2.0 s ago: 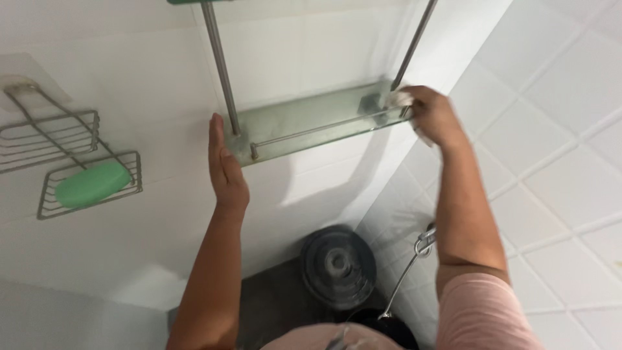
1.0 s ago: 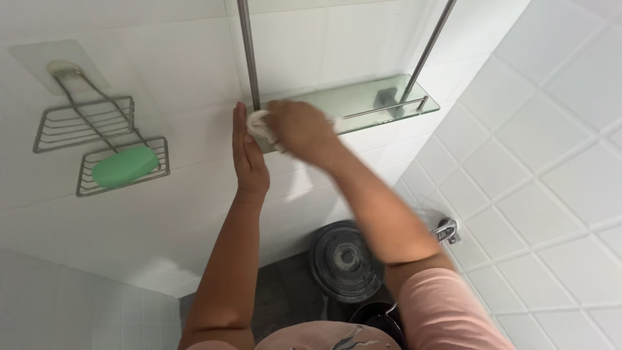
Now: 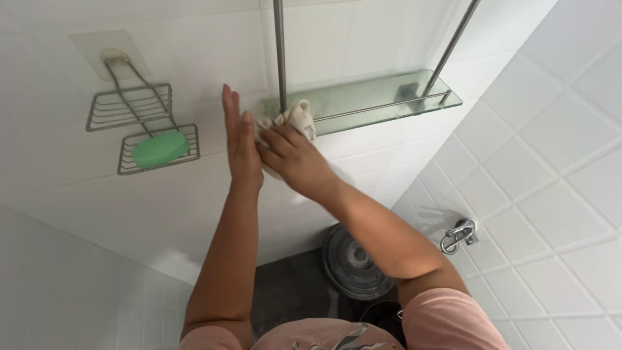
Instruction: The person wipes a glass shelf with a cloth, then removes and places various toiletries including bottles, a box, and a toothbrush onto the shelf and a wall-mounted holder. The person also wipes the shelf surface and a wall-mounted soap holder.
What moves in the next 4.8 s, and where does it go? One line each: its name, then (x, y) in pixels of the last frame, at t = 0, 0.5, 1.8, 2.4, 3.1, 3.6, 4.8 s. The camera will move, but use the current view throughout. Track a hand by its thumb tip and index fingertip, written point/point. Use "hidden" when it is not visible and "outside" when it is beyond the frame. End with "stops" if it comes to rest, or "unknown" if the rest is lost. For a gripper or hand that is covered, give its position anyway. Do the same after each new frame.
off-white cleaning cloth: (294, 122) (281, 102) (312, 104) (371, 18) (437, 14) (389, 30) (432, 2)
left hand: (246, 111)/(224, 87) (263, 105)/(241, 81) (279, 109)/(268, 81) (278, 112)/(270, 82) (275, 111)/(272, 79) (280, 109)/(269, 77) (274, 113)/(265, 79)
right hand: (279, 162)/(265, 150) (299, 98)/(277, 90) (341, 120)/(325, 105) (342, 23)/outside (403, 0)/outside (370, 33)/(410, 4) (393, 17)/outside

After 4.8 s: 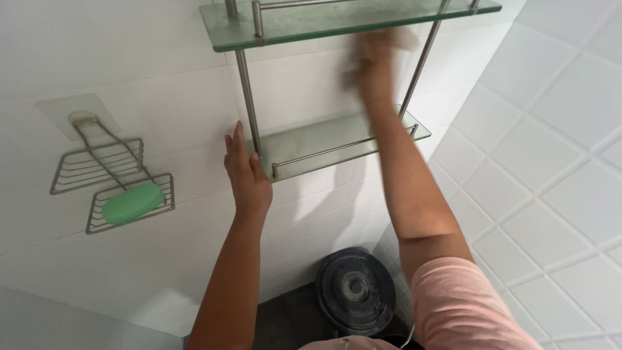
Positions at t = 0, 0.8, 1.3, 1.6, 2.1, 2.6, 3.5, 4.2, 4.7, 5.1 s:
off-white cleaning cloth: (394, 44) (407, 54) outside (286, 41) outside outside hidden (272, 25) (464, 6) (417, 18)
left hand: (252, 157)/(242, 126) (251, 163)/(243, 131) (255, 161)/(245, 128) (254, 164)/(245, 130) (254, 163)/(248, 130) (254, 164)/(251, 131) (257, 167)/(255, 135) (253, 168)/(250, 137) (250, 167)/(245, 136) (250, 169)/(243, 137)
right hand: (360, 59)/(358, 38) (451, 37)/(438, 28) outside (247, 21)/(257, 15) outside outside unknown

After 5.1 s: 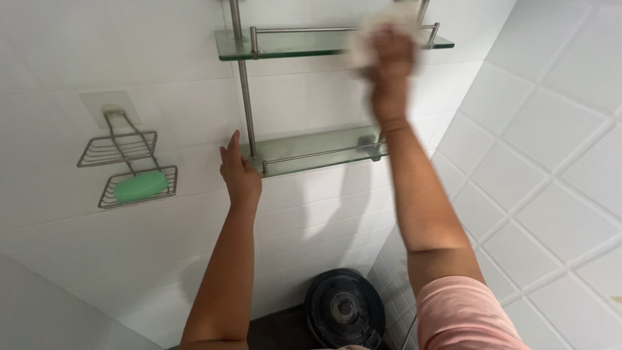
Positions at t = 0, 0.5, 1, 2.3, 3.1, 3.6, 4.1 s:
off-white cleaning cloth: (381, 44) (425, 59) (410, 73) hidden (266, 103) (246, 133) (284, 132)
left hand: (241, 161)/(238, 133) (244, 161)/(241, 132) (242, 163)/(243, 133) (242, 161)/(235, 131) (240, 159)/(219, 131) (243, 149)/(218, 131) (249, 162)/(217, 140)
right hand: (371, 67)/(376, 39) (431, 52)/(423, 45) (409, 50)/(407, 44) unknown

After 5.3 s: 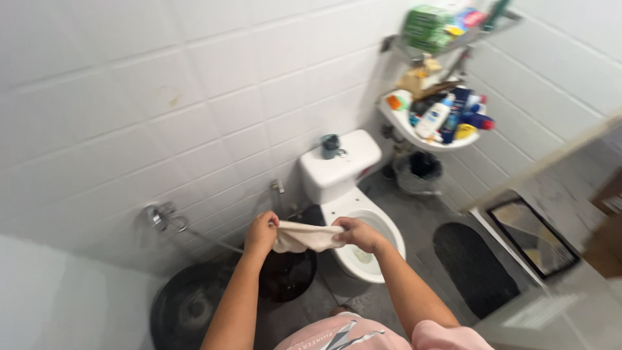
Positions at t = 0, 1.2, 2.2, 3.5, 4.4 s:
off-white cleaning cloth: (307, 236) (483, 157) (491, 174) (409, 138) (251, 223)
white Cetaphil pump bottle: (433, 117) (433, 117) (431, 109) (397, 162) (217, 214)
left hand: (274, 226)/(278, 224) (501, 150)/(508, 135) (435, 122)/(418, 105) (398, 162)/(402, 154) (207, 221)/(211, 210)
right hand: (334, 240)/(330, 233) (510, 162)/(492, 161) (514, 167)/(496, 163) (408, 126)/(392, 126) (242, 230)/(239, 216)

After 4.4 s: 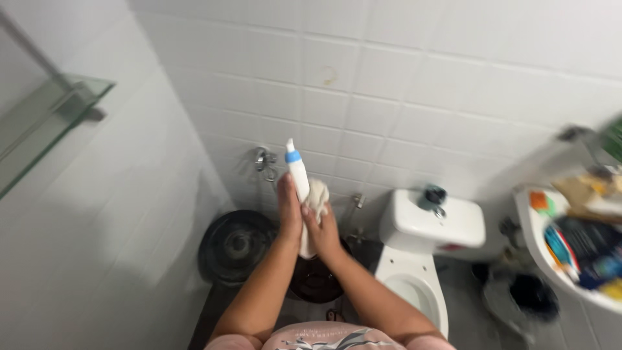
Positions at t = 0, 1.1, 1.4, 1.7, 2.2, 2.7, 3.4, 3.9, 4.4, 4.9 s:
off-white cleaning cloth: (317, 201) (223, 169) (210, 180) (205, 218) (238, 199) (268, 202) (361, 195) (491, 294) (609, 326) (620, 332)
white Cetaphil pump bottle: (298, 178) (210, 176) (183, 187) (156, 177) outside (11, 75) outside stops
dark blue Clear shampoo bottle: (603, 264) (603, 264) (603, 264) (603, 264) (603, 264) (603, 264) (603, 264) (603, 264) (621, 233) (621, 230)
left hand: (289, 178)/(296, 173) (205, 181)/(217, 167) (175, 189)/(187, 181) (161, 177)/(158, 180) (37, 103)/outside (37, 84)/(8, 79) (257, 151)/(244, 129) (445, 219)/(453, 209) (609, 259)/(589, 224) outside/(609, 225)
right hand: (308, 202)/(312, 191) (226, 180)/(225, 151) (198, 176)/(199, 168) (186, 179)/(178, 178) (228, 162)/(225, 168) (262, 172)/(260, 178) (377, 176)/(359, 169) (528, 289)/(516, 276) outside outside

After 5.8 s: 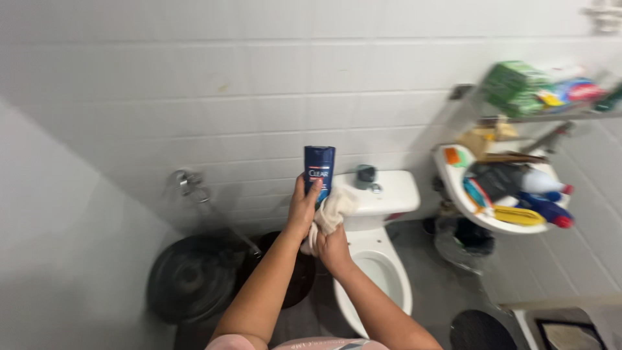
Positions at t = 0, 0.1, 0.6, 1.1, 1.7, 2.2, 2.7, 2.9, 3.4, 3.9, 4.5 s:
off-white cleaning cloth: (330, 214) (319, 204) (233, 204) (163, 209) (158, 274) (174, 271) (106, 281) (119, 284) (221, 267) (236, 255) (319, 226)
dark blue Clear shampoo bottle: (318, 177) (300, 181) (173, 203) (124, 297) (61, 290) (53, 312) outside hidden outside outside hidden
left hand: (319, 181)/(315, 173) (300, 189)/(296, 177) (219, 229)/(208, 195) (169, 263)/(200, 241) (70, 328)/(84, 296) (126, 265)/(107, 246) outside unknown
right hand: (323, 216)/(322, 205) (308, 204)/(308, 195) (214, 220)/(224, 190) (167, 216)/(132, 214) (149, 284)/(132, 265) (153, 263)/(132, 271) (82, 265)/(71, 274) (94, 269)/(86, 274) (208, 256)/(204, 261) (226, 243)/(221, 248) (337, 201)/(300, 195)

